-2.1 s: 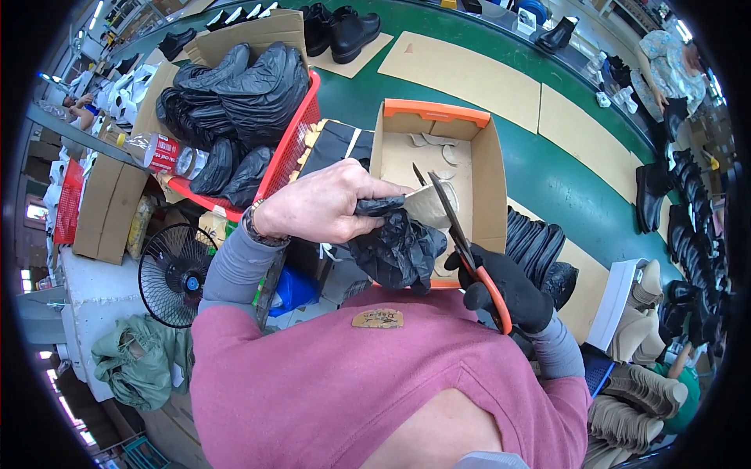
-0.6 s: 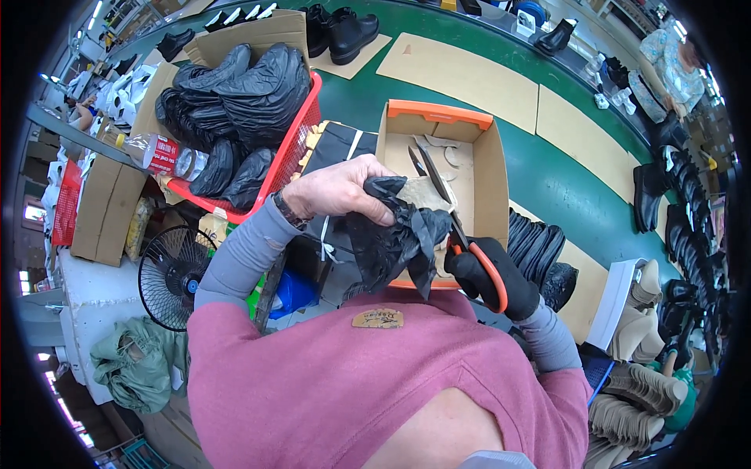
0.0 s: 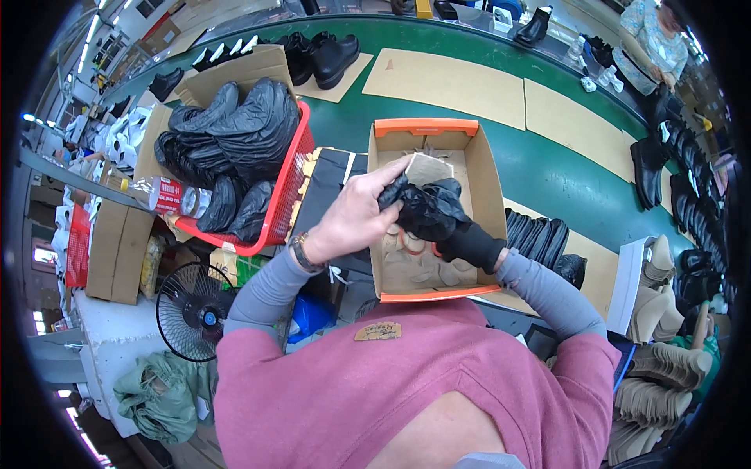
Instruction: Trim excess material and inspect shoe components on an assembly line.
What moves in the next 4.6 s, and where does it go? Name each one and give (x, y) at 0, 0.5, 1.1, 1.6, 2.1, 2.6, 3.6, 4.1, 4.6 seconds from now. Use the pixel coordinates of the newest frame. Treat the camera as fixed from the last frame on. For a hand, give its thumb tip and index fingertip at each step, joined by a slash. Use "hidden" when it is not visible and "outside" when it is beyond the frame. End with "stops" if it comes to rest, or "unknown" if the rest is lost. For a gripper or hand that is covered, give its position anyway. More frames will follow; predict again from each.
beige shoe insert in black plastic: (426, 197) (467, 234) (458, 190) (444, 182) (437, 210) (408, 198) (401, 178) (383, 196) (344, 203)
left hand: (399, 200)/(412, 161) (419, 216)/(452, 148) (410, 207)/(432, 140) (407, 191)/(430, 160) (447, 248)/(427, 180) (423, 247)/(438, 224) (365, 176)/(371, 162) (307, 179)/(322, 166) (368, 212)/(333, 172)
right hand: (433, 248)/(418, 230) (464, 216)/(459, 212) (542, 158)/(526, 133) (444, 219)/(440, 182) (457, 208)/(453, 171) (487, 172)/(485, 124) (439, 178)/(431, 156) (436, 163)/(416, 148) (428, 187)/(411, 175)

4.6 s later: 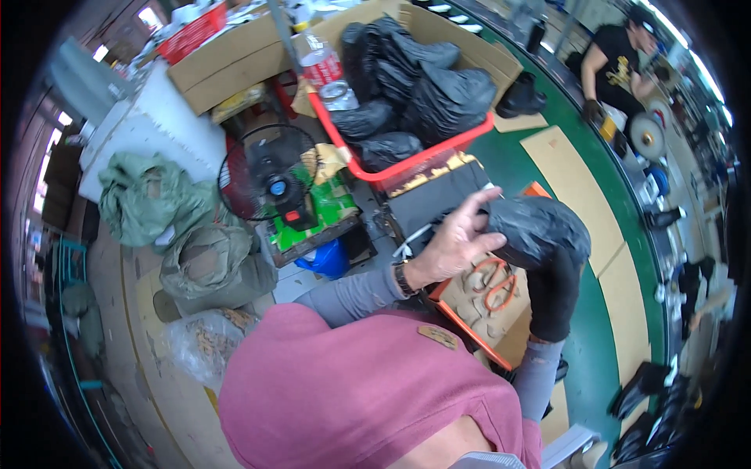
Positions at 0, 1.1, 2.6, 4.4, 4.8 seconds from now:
orange cardboard shoebox: (502, 279) (502, 279) (505, 271) (497, 255) (497, 255)
beige shoe insert in black plastic: (534, 229) (372, 116) (362, 116) stops
beige shoe insert in black plastic: (546, 406) (546, 406) (546, 406) (546, 266) (550, 260)
left hand: (501, 241)/(499, 191) (368, 134)/(363, 99) (478, 225)/(481, 204) (518, 276)/(547, 236) (528, 254)/(549, 247)
right hand: (540, 261)/(543, 244) (556, 257)/(557, 236) (526, 328)/(532, 321) (555, 271)/(569, 261) (547, 269)/(566, 249)

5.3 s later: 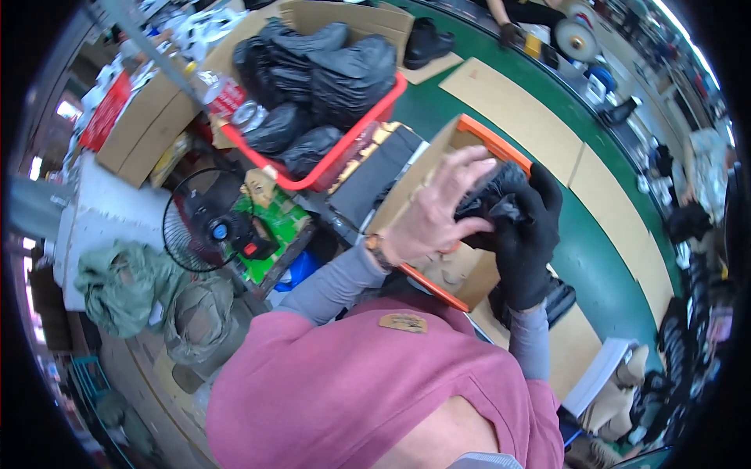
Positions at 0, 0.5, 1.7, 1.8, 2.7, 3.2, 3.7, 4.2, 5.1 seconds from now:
beige shoe insert in black plastic: (493, 202) (491, 218) (467, 228) (464, 235) (470, 257) (462, 234) (467, 264) (450, 217) (447, 227)
left hand: (489, 224)/(493, 164) (466, 204)/(486, 179) (443, 211)/(463, 192) (444, 218)/(461, 202) (433, 223)/(470, 169) (412, 207)/(456, 150) (465, 247)/(502, 215) (438, 205)/(443, 185) (438, 214)/(449, 175)
right hand: (498, 209)/(516, 180) (502, 217)/(525, 185) (516, 220)/(530, 208) (501, 232)/(507, 219) (492, 239)/(486, 225) (497, 232)/(514, 187) (496, 240)/(489, 218) (485, 236)/(484, 217) (480, 230)/(476, 221)

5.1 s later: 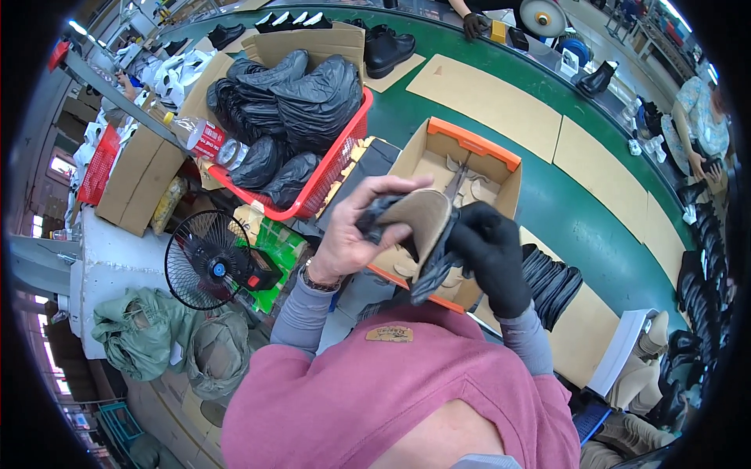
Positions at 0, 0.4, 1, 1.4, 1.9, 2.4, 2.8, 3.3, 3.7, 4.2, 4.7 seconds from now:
orange-handled scissors: (453, 190) (453, 190) (448, 210) (449, 207) (436, 209) (468, 232) (469, 234) stops
beige shoe insert in black plastic: (417, 234) (371, 193) (400, 223) (407, 230) (397, 208) (420, 222) (424, 228) (422, 232) (426, 231) (429, 230) (427, 237)
left hand: (406, 223)/(409, 183) (361, 187)/(355, 155) (387, 204)/(391, 178) (400, 213)/(402, 193) (387, 194)/(391, 170) (406, 199)/(413, 181) (417, 203)/(415, 191) (417, 206)/(412, 196) (425, 202)/(416, 200) (435, 209)/(436, 191) (427, 212)/(425, 199)
right hand: (453, 230)/(448, 222) (446, 224)/(454, 222) (435, 253)/(437, 251) (444, 242)/(459, 223) (466, 276)/(467, 272) (479, 310)/(483, 279) (480, 315)/(484, 281) (485, 312)/(484, 286) (475, 310)/(492, 290) stops

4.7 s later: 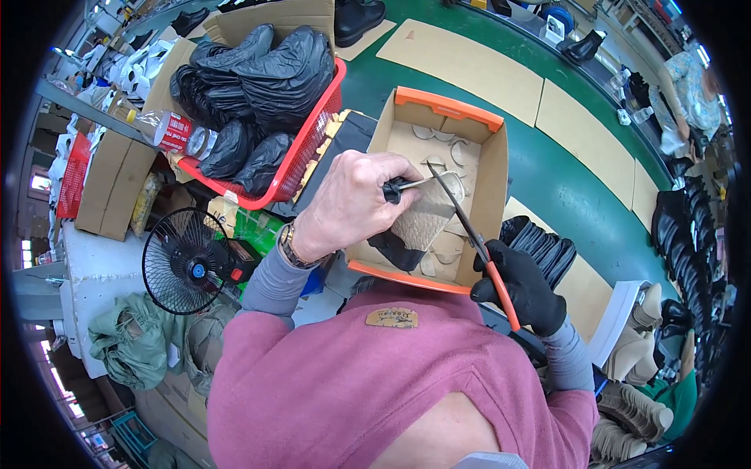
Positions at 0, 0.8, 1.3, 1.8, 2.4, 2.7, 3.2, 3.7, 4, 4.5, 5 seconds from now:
orange-handled scissors: (478, 240) (474, 247) (484, 256) (476, 248) (471, 245) (465, 236) (446, 228) (442, 222) (439, 217) (432, 208) (432, 208)
beige shoe insert in black plastic: (414, 223) (410, 226) (415, 233) (414, 232) (409, 233) (400, 225) (431, 195) (434, 237) (456, 184) (468, 178) (473, 208)
left hand: (413, 194)/(410, 180) (414, 197)/(412, 183) (424, 212)/(419, 193) (415, 208)/(406, 193) (421, 215)/(411, 197) (416, 206)/(411, 195) (422, 179)/(428, 155) (431, 236)/(462, 192) (418, 201)/(417, 107) (429, 179)/(435, 134) (456, 193)/(464, 112)
right hand: (469, 295)/(485, 269) (458, 304)/(482, 284) (492, 323)/(480, 293) (458, 302)/(478, 283) (453, 299)/(464, 275) (459, 297)/(444, 276) (442, 224)/(431, 211) (456, 213)/(446, 215) (519, 197)/(531, 174) (509, 188)/(500, 147) (491, 193)/(502, 159)

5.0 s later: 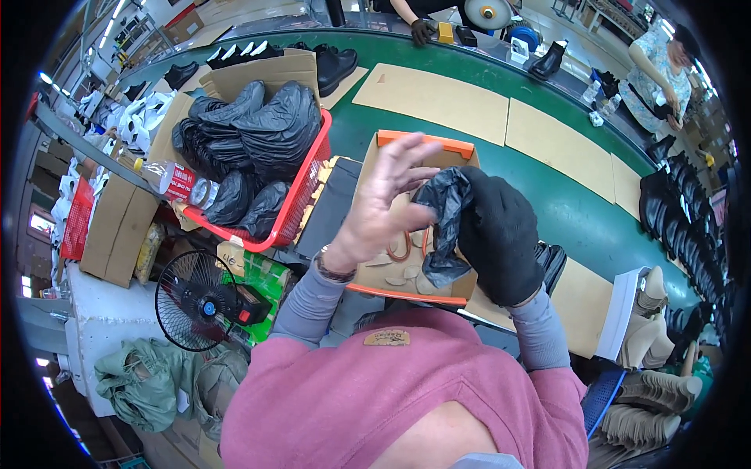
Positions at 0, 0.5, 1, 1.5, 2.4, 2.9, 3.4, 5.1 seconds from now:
beige shoe insert in black plastic: (448, 223) (450, 198) (433, 163) (455, 173) (396, 184) (264, 197) (273, 204) (273, 204)
left hand: (430, 210)/(428, 143) (442, 213)/(445, 184) (404, 186)/(403, 154) (433, 207)/(419, 161) (407, 220)/(381, 159) (278, 212)/(258, 178) (271, 220)/(255, 195) (506, 237)/(504, 227)
right hand: (462, 208)/(464, 176) (453, 212)/(457, 175) (464, 227)/(485, 161) (480, 190)/(474, 167) (403, 191)/(402, 145) (425, 190)/(420, 156) (459, 193)/(456, 162) (504, 274)/(513, 257)

